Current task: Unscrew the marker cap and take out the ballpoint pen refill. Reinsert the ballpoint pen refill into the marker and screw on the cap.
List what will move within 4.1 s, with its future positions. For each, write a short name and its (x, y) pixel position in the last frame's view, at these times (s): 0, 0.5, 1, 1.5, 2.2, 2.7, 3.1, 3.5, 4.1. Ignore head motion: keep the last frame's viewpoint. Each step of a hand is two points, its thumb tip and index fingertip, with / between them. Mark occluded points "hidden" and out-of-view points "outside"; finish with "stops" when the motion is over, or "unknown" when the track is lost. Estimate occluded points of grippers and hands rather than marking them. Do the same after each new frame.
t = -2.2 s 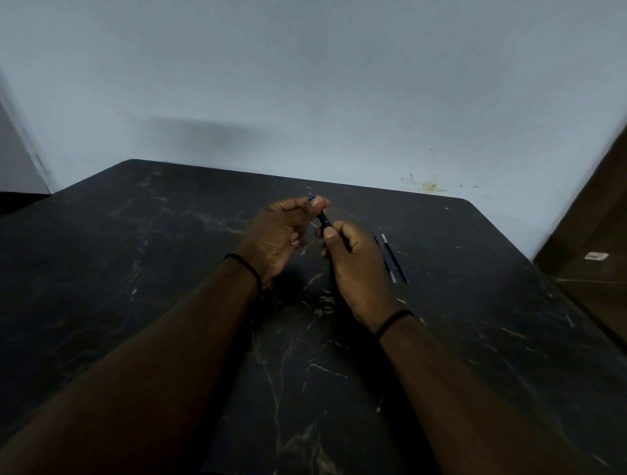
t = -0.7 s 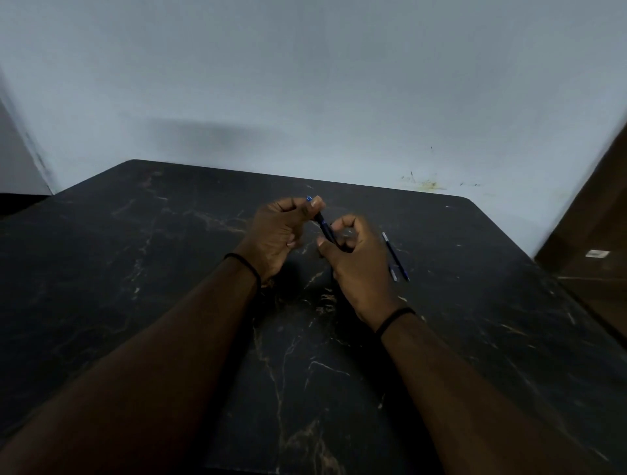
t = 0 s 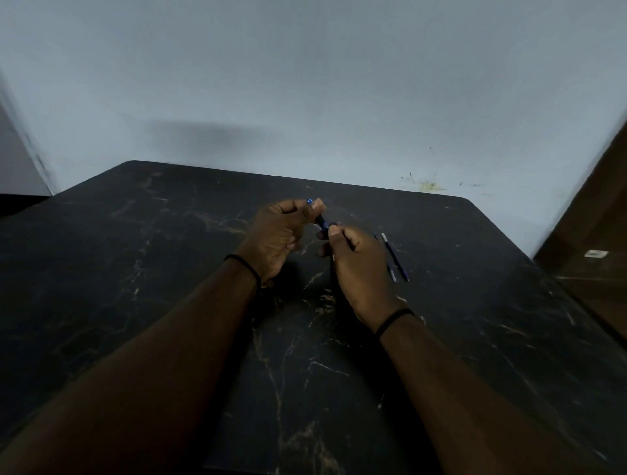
black pen barrel: (331, 232) (335, 239) (345, 239) (348, 240) (354, 251) (328, 211) stops
pen grip section with blue tip: (316, 212) (314, 210) hidden hidden hidden (330, 268) stops
blue ballpoint refill: hidden (324, 227) (331, 218) (330, 220) (382, 198) (405, 201) (395, 205) (389, 220) (375, 235)
left hand: (320, 203)/(321, 215) (319, 200)/(320, 214) (280, 189)/(281, 217) (312, 240)/(293, 239) (357, 247)/(362, 238) (331, 225)/(313, 238) (328, 223)/(308, 238) stops
right hand: (333, 226)/(321, 241) (328, 229)/(325, 240) (339, 227)/(334, 239) (338, 228)/(333, 238) (372, 208)/(373, 212) (412, 192)/(407, 194) (397, 208)/(394, 214) (388, 220)/(389, 225) (378, 240)/(380, 245)

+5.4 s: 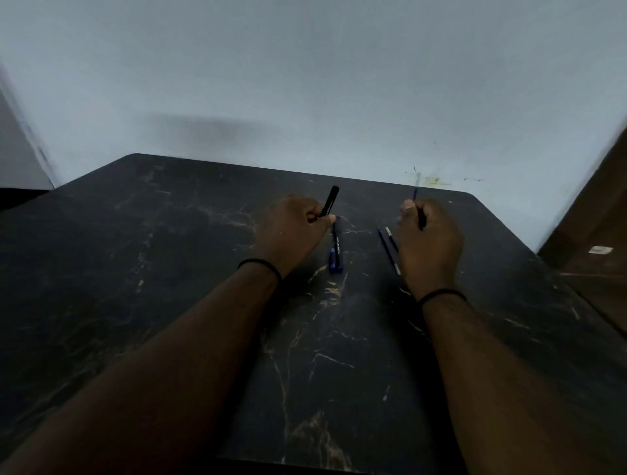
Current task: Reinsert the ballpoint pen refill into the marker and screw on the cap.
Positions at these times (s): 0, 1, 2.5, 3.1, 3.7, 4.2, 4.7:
blue ballpoint refill: (415, 194) (394, 241) (399, 234) stops
blue ballpoint refill: (389, 252) (389, 252) (389, 252) (389, 252) (389, 252) (389, 252) (383, 237)
right hand: (411, 203)/(405, 216) (410, 242)/(407, 235) (400, 238)/(405, 243) (405, 246)/(410, 240) (405, 244)/(406, 243) (406, 239)/(406, 242) (387, 240)/(396, 246)

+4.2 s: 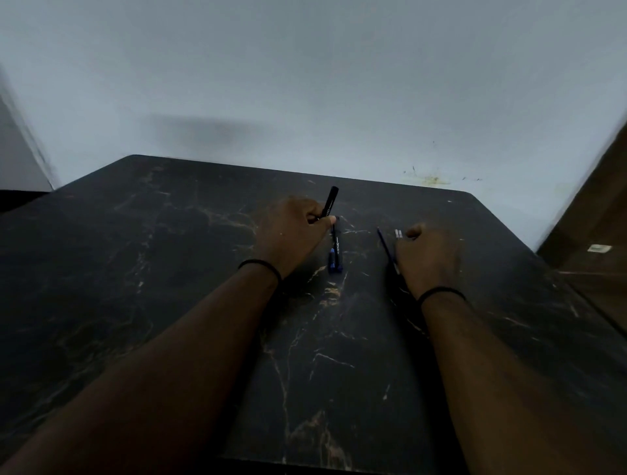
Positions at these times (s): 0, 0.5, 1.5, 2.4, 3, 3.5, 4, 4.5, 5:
black pen barrel: (329, 202) (329, 202) (332, 206) (347, 217) (370, 215) (370, 218) (370, 217) (345, 240) (345, 240)
pen grip section with blue tip: (334, 261) (334, 261) (334, 261) (334, 261) (333, 262) (314, 261) (307, 209) (302, 199) (313, 204)
blue ballpoint refill: (388, 251) (381, 238) (391, 194) (367, 192) (400, 182) (399, 182) (359, 190) (321, 220) (326, 222)
left hand: (332, 214)/(308, 231) (331, 215)/(310, 232) (332, 217)/(324, 224) (348, 220)/(343, 223) (334, 252)/(313, 249) (324, 245)/(295, 251) (305, 196)/(298, 218) (292, 184)/(292, 201) (306, 186)/(302, 210)
right hand: (405, 238)/(405, 242) (387, 240)/(395, 246) (381, 199)/(384, 197) (350, 205)/(353, 203) (380, 196)/(379, 208) (378, 198)/(378, 211) (355, 207)/(355, 221) (329, 232)/(337, 251) (330, 233)/(341, 251)

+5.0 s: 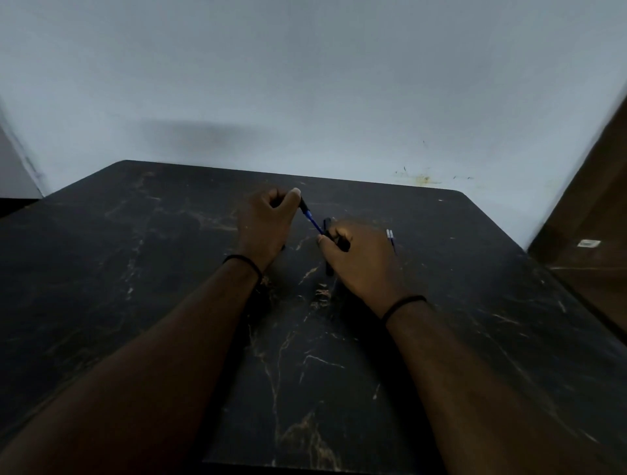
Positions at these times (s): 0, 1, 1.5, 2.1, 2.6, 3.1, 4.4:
black pen barrel: (335, 242) (343, 231) stops
pen grip section with blue tip: (303, 207) (321, 210) (322, 211) (319, 210) stops
left hand: (295, 188)/(292, 212) (324, 202)/(318, 221) (327, 203)/(318, 224) (323, 202)/(317, 222) (321, 201)/(318, 218) stops
right hand: (320, 235)/(331, 253) (328, 231)/(342, 231) (330, 227)/(338, 232) (333, 228)/(339, 233) (335, 225)/(338, 235) (337, 219)/(342, 247) (336, 221)/(341, 248)

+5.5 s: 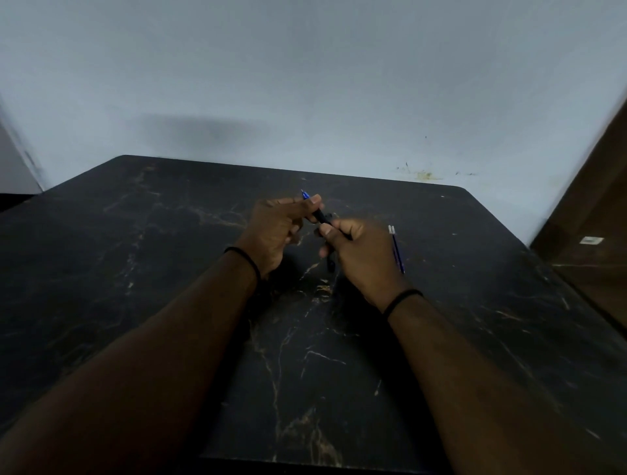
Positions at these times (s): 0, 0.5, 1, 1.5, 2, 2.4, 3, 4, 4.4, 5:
black pen barrel: (334, 228) (330, 229) (321, 225) (349, 215) (347, 214) (338, 225) (338, 229) (332, 232) stops
pen grip section with blue tip: (312, 205) (304, 199) (304, 199) (330, 185) (324, 187) (311, 203) (308, 210) (303, 215) stops
black pen cap: hidden hidden hidden (275, 242) (285, 208) (280, 202) (274, 194) (271, 194) (277, 203) (288, 201)
left hand: (315, 200)/(319, 210) (307, 186)/(306, 204) (305, 189)/(310, 204) (287, 190)/(266, 222) (300, 210)/(285, 214) (289, 209)/(293, 199) (284, 198)/(285, 192) (277, 190)/(277, 191) (286, 209)/(289, 200) (277, 194)/(280, 180)
right hand: (325, 225)/(317, 238) (318, 228)/(320, 230) (324, 222)/(310, 235) (346, 211)/(333, 220) (343, 211)/(334, 222) (335, 222)/(330, 237) (334, 227)/(333, 241) stops

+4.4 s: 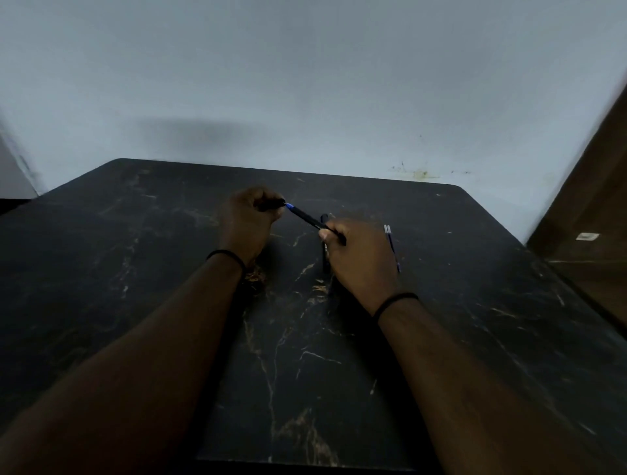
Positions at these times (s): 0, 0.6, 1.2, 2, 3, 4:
black pen barrel: (327, 230) (326, 229) (326, 230) (323, 233) (355, 230) (336, 244)
black pen cap: (271, 204) (282, 202) (297, 213) (295, 215) (344, 215) (337, 223)
left hand: (281, 210)/(284, 201) (272, 196)/(274, 181) (284, 207)/(292, 204) (284, 206)/(294, 203) (289, 201)/(292, 203) (292, 204)/(294, 206)
right hand: (325, 227)/(324, 241) (326, 228)/(325, 244) (326, 231)/(327, 244) (322, 232)/(321, 250) (355, 224)/(362, 227) (341, 231)/(345, 244)

